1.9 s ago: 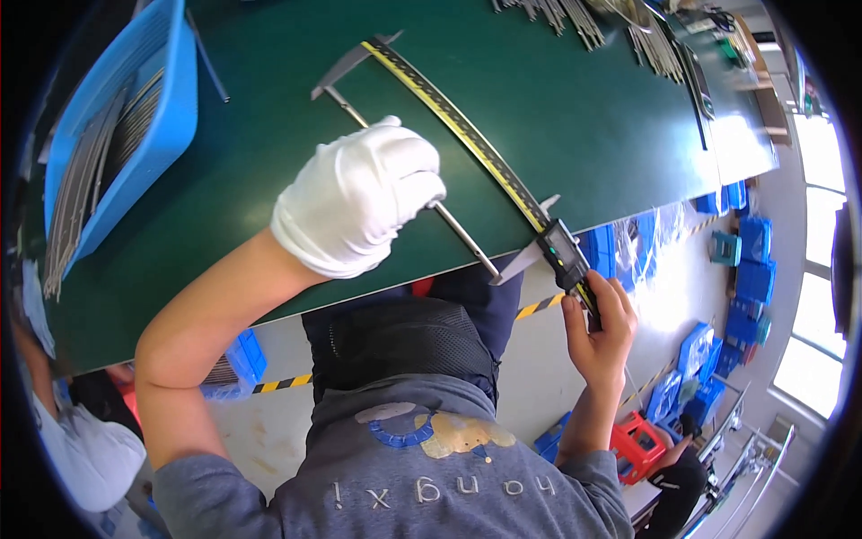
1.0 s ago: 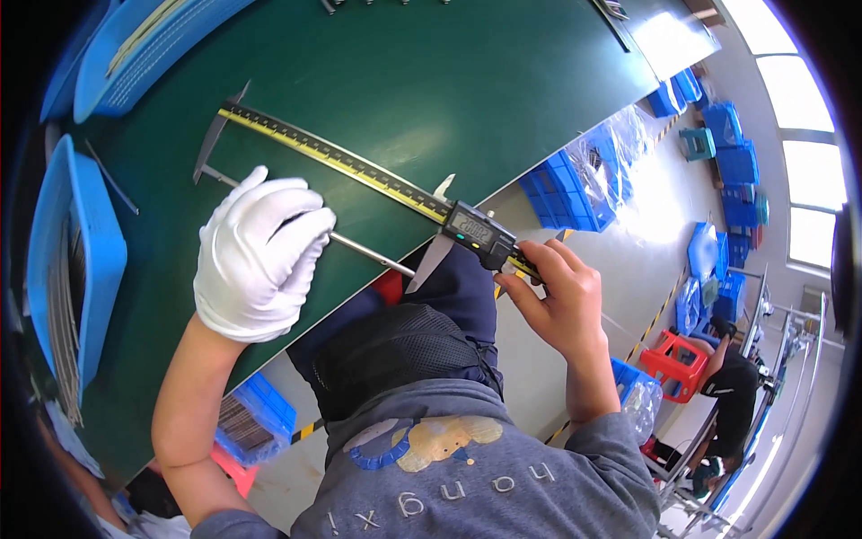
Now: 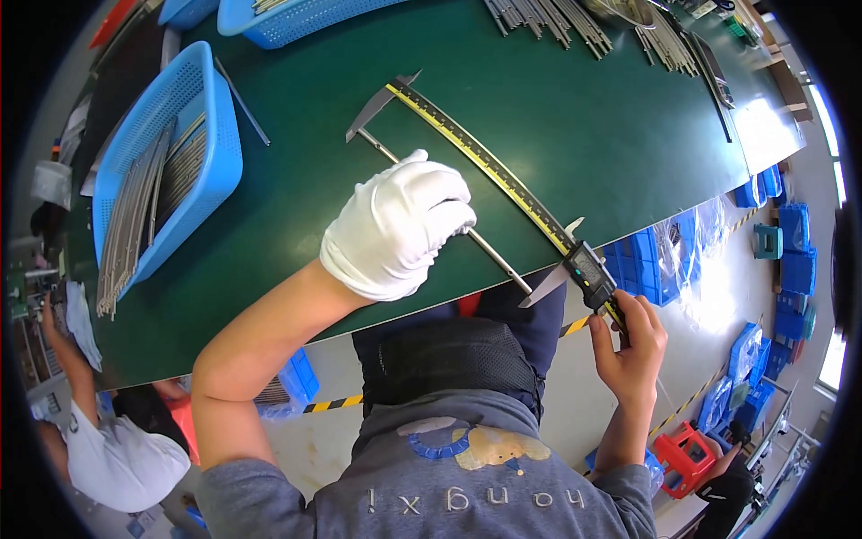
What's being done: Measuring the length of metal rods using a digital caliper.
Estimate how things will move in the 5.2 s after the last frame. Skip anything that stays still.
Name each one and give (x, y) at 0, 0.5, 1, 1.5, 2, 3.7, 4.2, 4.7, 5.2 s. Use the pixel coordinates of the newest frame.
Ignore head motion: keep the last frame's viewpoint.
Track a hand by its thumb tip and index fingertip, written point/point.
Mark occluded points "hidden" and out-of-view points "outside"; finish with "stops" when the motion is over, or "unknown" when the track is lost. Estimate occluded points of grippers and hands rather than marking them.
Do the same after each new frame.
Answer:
digital caliper: (519, 193) (516, 196) (526, 191) (507, 205) (499, 205) (503, 157) (513, 162) (518, 171) (520, 169)
metal rod: (450, 212) (443, 212) (454, 210) (434, 213) (428, 210) hidden hidden hidden hidden
metal rod: hidden hidden hidden hidden hidden (159, 175) (192, 110) (456, 201) (449, 191)
left hand: (452, 231)/(464, 222) (440, 222)/(454, 215) (451, 226)/(464, 217) (433, 220)/(450, 210) (433, 252)/(456, 223) (178, 156)/(164, 157) (231, 126)/(233, 100) (450, 241)/(466, 220) (443, 227)/(468, 207)
right hand: (594, 319)/(613, 295) (593, 316)/(612, 293) (602, 315)/(619, 295) (579, 319)/(602, 304) (564, 322)/(593, 296) (589, 260)/(612, 209) (591, 268)/(617, 217) (597, 288)/(618, 246) (598, 293)/(620, 258)

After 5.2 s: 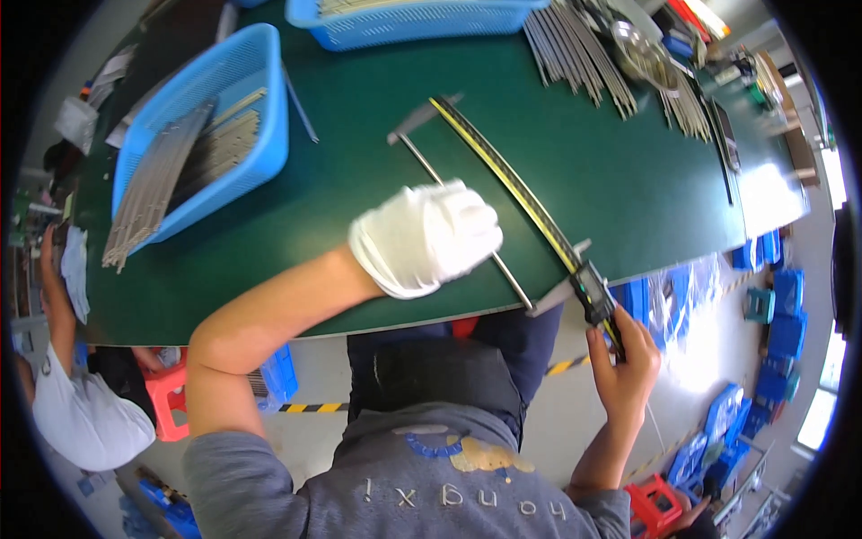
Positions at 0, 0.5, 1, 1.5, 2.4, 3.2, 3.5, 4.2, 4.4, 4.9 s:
digital caliper: (535, 209) (532, 218) (535, 218) (535, 221) (519, 232) (513, 228) (524, 204) (507, 186) (522, 177) (523, 186)
metal rod: (471, 220) (465, 226) (470, 223) (469, 227) (453, 225) (450, 221) (406, 238) outside hidden hidden
left hand: (461, 252)/(486, 236) (465, 250)/(481, 240) (469, 240)/(478, 236) (466, 244)/(475, 238) (448, 231)/(462, 224) (464, 293)/(493, 271) (420, 301)/(444, 308) outside/(445, 4) outside (199, 114)/(192, 113)
right hand: (591, 331)/(614, 301) (582, 344)/(606, 320) (586, 342)/(606, 320) (585, 345)/(606, 322) (567, 345)/(591, 337) (560, 336)/(589, 329) (558, 292)/(586, 270) (565, 292)/(597, 252) (581, 288)/(613, 250) (586, 289)/(615, 248)

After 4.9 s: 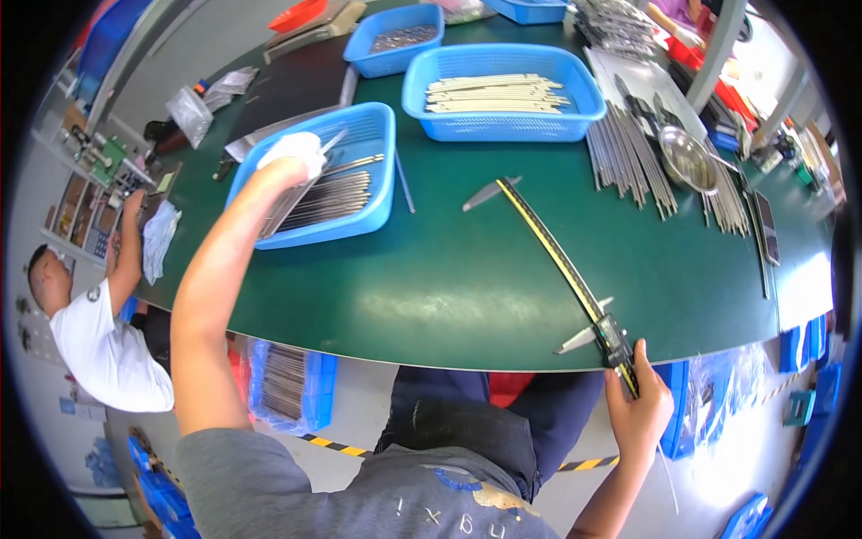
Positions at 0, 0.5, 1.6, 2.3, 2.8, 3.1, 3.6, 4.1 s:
digital caliper: (572, 276) (576, 294) (575, 297) (562, 310) (558, 311) (554, 303) (571, 277) (579, 268)
metal rod: (308, 164) (527, 316) (518, 294) (508, 296) (506, 296) (490, 300) (502, 243) (486, 103)
left hand: (318, 159)/(311, 156) (524, 340)/(541, 329) (515, 313)/(525, 306) (507, 308)/(516, 304) (508, 320)/(523, 312) (501, 326)/(506, 319) (508, 250)/(515, 250) (513, 103)/(503, 107)
right hand: (614, 373)/(645, 338) (609, 405)/(643, 372) (608, 415)/(629, 394) (592, 413)/(614, 410) (578, 414)/(607, 408) (589, 403)/(613, 401) (610, 371)/(640, 342) (620, 366)/(647, 339)

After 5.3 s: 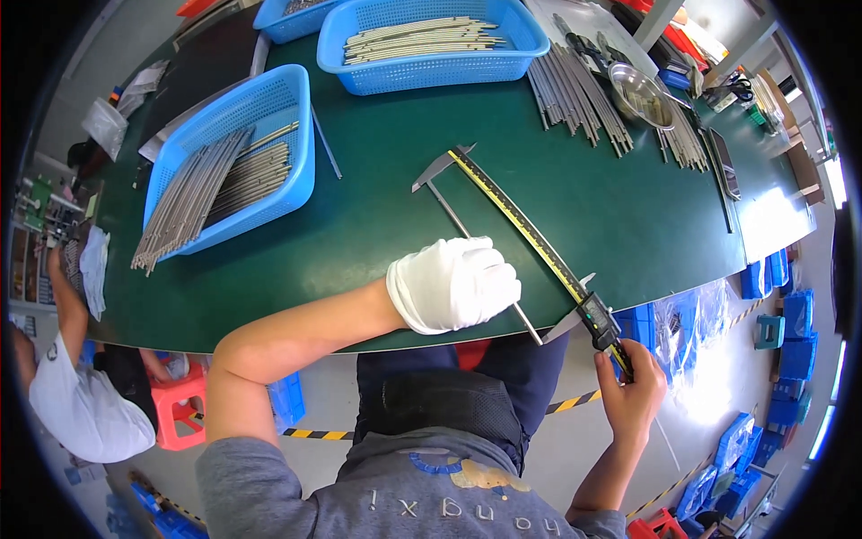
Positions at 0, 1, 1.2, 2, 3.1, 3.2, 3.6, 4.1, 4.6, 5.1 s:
digital caliper: (543, 247) (539, 250) (542, 251) (535, 272) (524, 234) (525, 229) (520, 229) (517, 216) (549, 223) (545, 239)
metal rod: (488, 263) (483, 265) (484, 261) (473, 264) (416, 252) (448, 123) (416, 35) hidden hidden hidden
metal rod: hidden hidden hidden hidden hidden hidden hidden hidden (240, 97) (505, 257)
left hand: (493, 300)/(504, 291) (488, 296)/(497, 293) (488, 290)/(494, 287) (472, 287)/(486, 282) (468, 298)/(513, 285) (508, 175)/(554, 160) (455, 37)/(437, 41) (231, 120)/(217, 116) (243, 98)/(239, 92) (501, 277)/(521, 275)
right hand: (599, 357)/(620, 343) (597, 366)/(614, 351) (599, 368)/(615, 349) (581, 374)/(602, 373) (585, 331)/(619, 285) (581, 328)/(613, 282) (557, 312)/(589, 278) (533, 283)/(559, 262) (583, 302)/(607, 280) (594, 343)/(615, 331)

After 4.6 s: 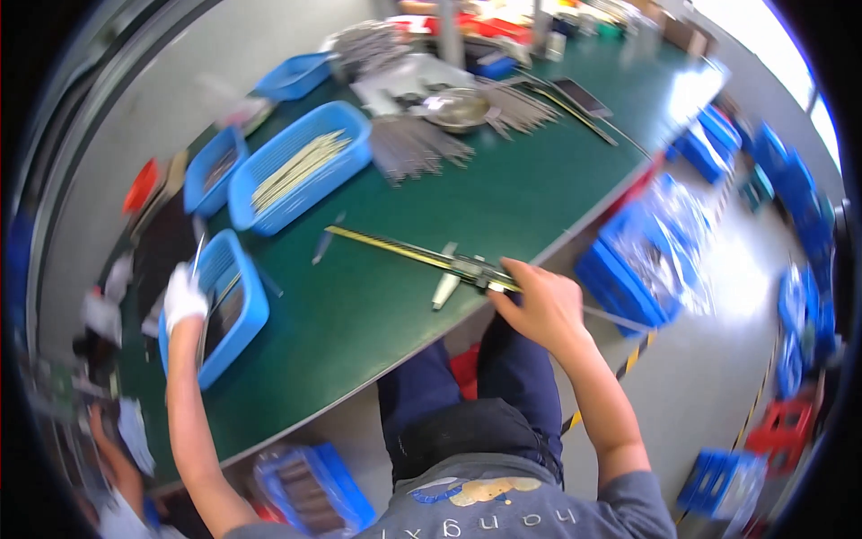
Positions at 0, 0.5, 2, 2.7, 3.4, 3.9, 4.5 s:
digital caliper: (424, 255) (437, 267) (457, 278) (445, 287) (434, 285) (436, 277) (435, 260)
metal rod: (193, 276) (400, 298) (391, 305) (380, 308) (366, 332) (300, 163) hidden
left hand: (194, 277)/(190, 273) (407, 314)/(417, 304) (395, 312)/(394, 305) (388, 315)/(391, 306) (421, 376)/(419, 364) (336, 144)/(334, 146) (209, 296)/(206, 295)
right hand: (492, 294)/(504, 264) (524, 319)/(536, 297) (544, 334)/(547, 311) (526, 337)/(542, 319) (511, 333)/(536, 323) (516, 327)/(540, 318) (530, 308)/(536, 287)

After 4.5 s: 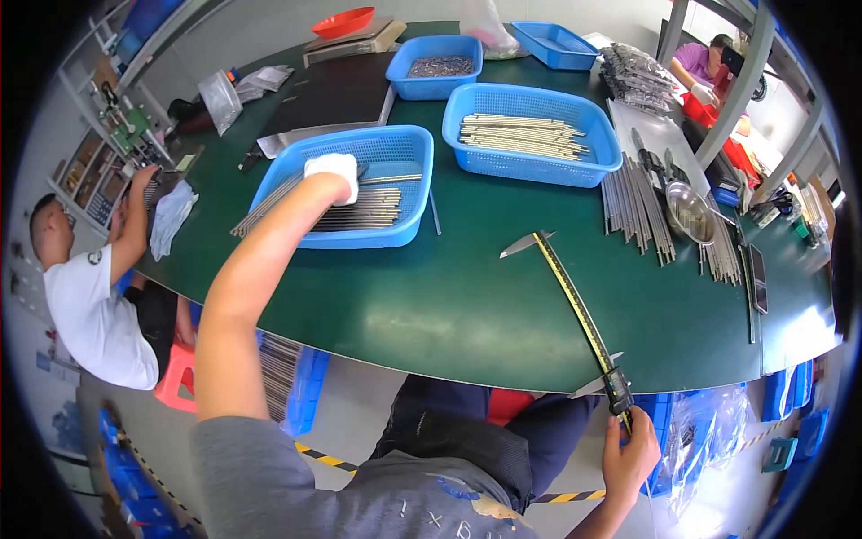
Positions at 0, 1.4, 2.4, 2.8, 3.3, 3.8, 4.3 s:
digital caliper: (586, 321) hidden (583, 337) stops
left hand: (367, 166)/(363, 161) (542, 363)/(558, 363) (528, 350)/(554, 358) (524, 348)/(552, 354) (535, 349)/(545, 350) (535, 349)/(545, 348) (529, 340)/(546, 342)

